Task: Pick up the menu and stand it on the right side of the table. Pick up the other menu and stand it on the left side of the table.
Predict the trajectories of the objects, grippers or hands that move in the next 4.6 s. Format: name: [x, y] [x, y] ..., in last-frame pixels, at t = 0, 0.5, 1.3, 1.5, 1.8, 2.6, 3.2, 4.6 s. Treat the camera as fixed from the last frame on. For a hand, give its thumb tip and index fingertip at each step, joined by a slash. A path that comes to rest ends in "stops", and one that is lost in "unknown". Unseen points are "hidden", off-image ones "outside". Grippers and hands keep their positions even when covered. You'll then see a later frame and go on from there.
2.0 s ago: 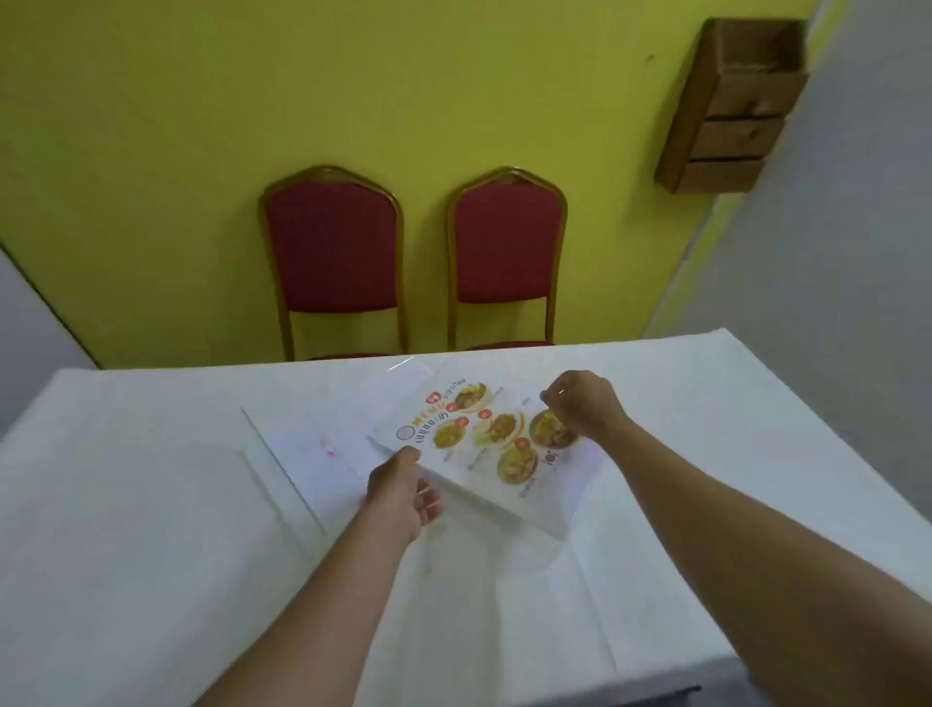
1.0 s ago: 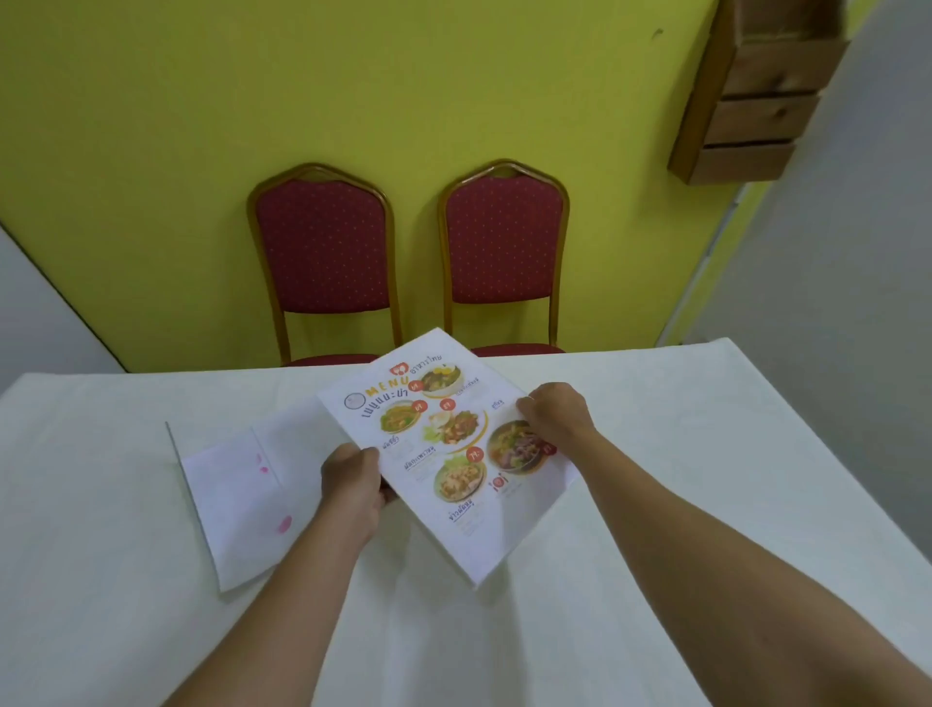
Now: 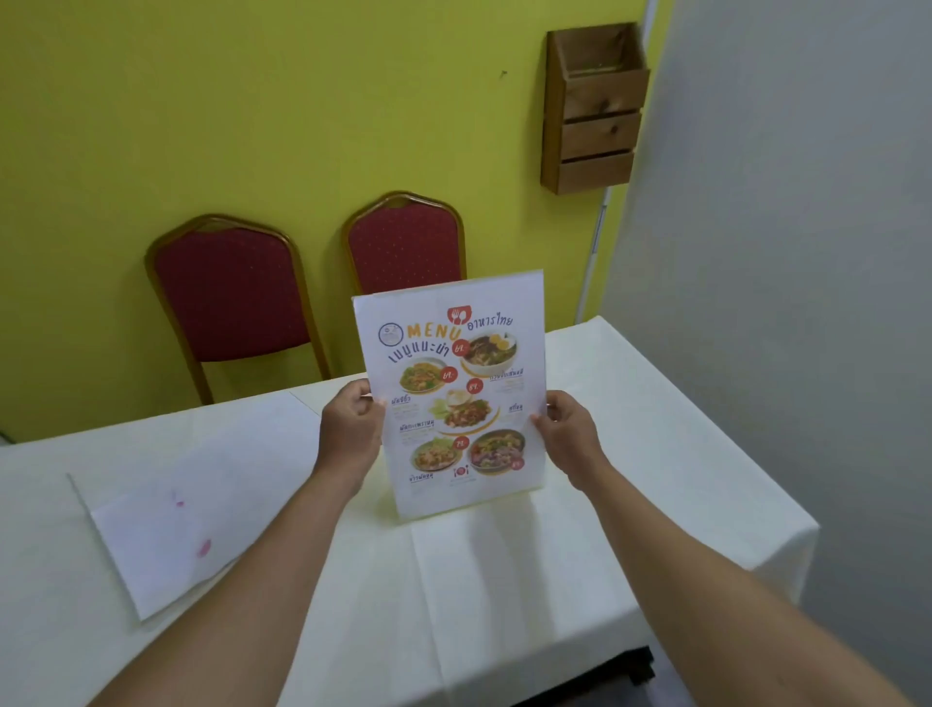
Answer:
Chinese food menu in clear stand: [211, 493] [211, 493] [211, 493] [211, 493] [196, 494] [210, 496] [83, 499] [199, 462]
left hand: [381, 403]/[393, 393] [384, 411]/[396, 408] [200, 497]/[194, 478] [120, 539]/[99, 530] [126, 544]/[89, 528] [62, 580]/[65, 545] [71, 637]/[77, 569] [112, 524]/[114, 514]
right hand: [535, 415]/[530, 409] [539, 418]/[533, 412] [349, 553]/[364, 567] [283, 530]/[310, 527] [281, 480]/[309, 460] [317, 443]/[329, 446] [166, 414]/[178, 420] [308, 466]/[296, 465]

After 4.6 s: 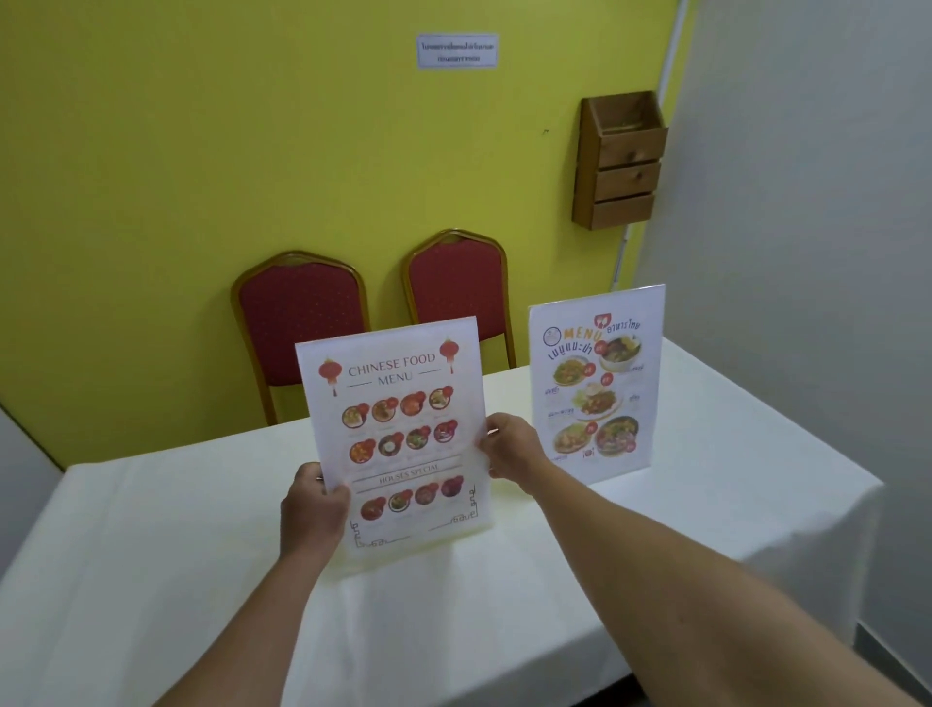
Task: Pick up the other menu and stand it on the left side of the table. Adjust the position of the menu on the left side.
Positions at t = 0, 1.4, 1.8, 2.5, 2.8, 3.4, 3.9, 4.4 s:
Chinese food menu in clear stand: [400, 437] [400, 447] [400, 447] [403, 446] [407, 448] [272, 425] [125, 410] [116, 402]
left hand: [343, 487]/[339, 481] [289, 539]/[295, 556] [279, 544]/[290, 563] [339, 496]/[337, 482] [334, 494]/[343, 497] [177, 497]/[180, 510] [33, 471]/[44, 468] [41, 452]/[49, 454]
right hand: [485, 440]/[474, 439] [507, 504]/[522, 519] [508, 501]/[513, 520] [485, 467]/[482, 455] [481, 463]/[477, 467] [359, 434]/[353, 430] [222, 417]/[220, 421] [210, 410]/[207, 413]

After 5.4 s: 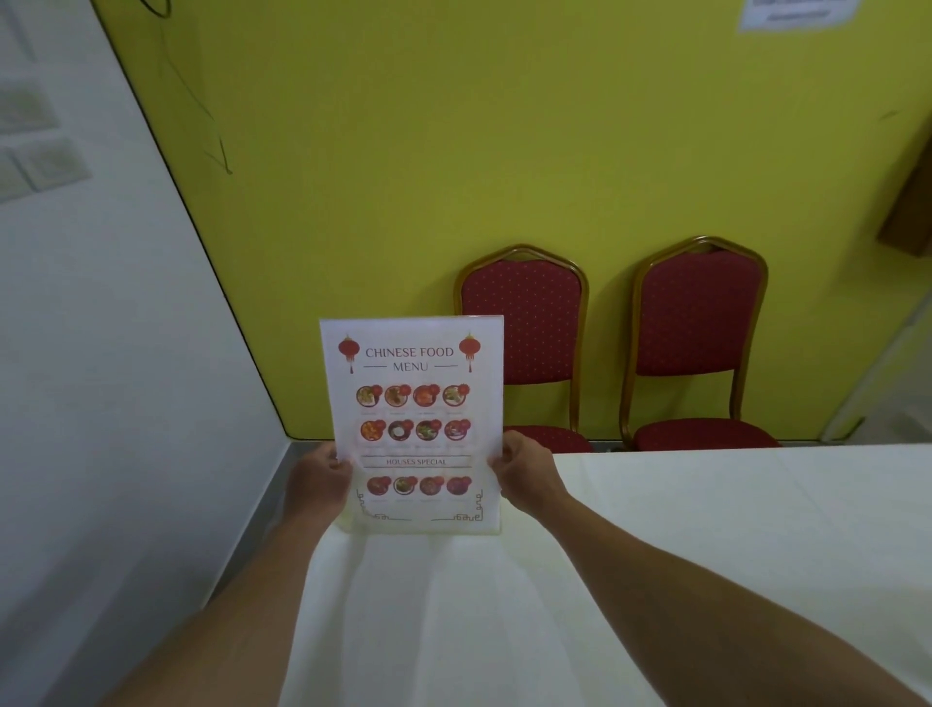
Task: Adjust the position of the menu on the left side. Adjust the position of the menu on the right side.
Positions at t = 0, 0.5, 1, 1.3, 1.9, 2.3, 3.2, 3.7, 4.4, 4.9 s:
left hand: [346, 457]/[355, 458] [353, 465]/[341, 450] [452, 500]/[440, 516] [603, 545]/[599, 564] outside outside outside outside outside outside
right hand: [494, 453]/[488, 453] [493, 462]/[502, 444] [669, 524]/[669, 496] [902, 602]/[881, 558] outside outside outside outside outside outside

